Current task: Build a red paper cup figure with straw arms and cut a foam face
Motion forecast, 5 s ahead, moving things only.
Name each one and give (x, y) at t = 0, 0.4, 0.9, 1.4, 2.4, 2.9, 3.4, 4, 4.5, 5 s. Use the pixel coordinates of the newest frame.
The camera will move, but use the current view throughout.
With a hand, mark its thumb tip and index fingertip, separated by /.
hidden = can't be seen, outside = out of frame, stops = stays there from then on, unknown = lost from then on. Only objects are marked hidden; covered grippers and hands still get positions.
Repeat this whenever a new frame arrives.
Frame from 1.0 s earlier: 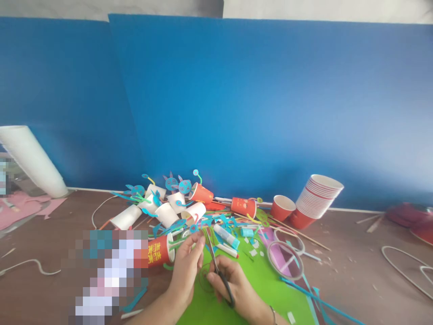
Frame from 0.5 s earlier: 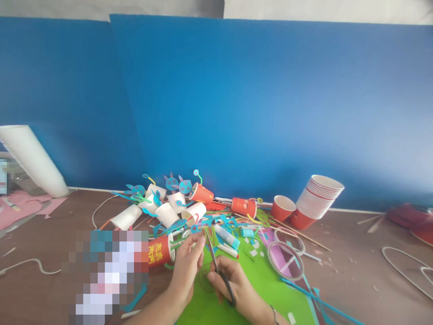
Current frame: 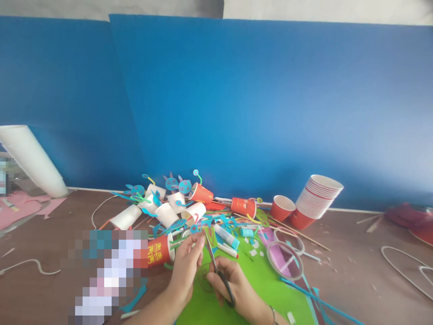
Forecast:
left hand: (206, 235)/(203, 248) (208, 237)/(204, 249) (210, 239)/(207, 250) (210, 240)/(207, 251) (213, 242)/(207, 255) (214, 243)/(209, 256) (211, 241)/(209, 251) (213, 242)/(207, 255) stops

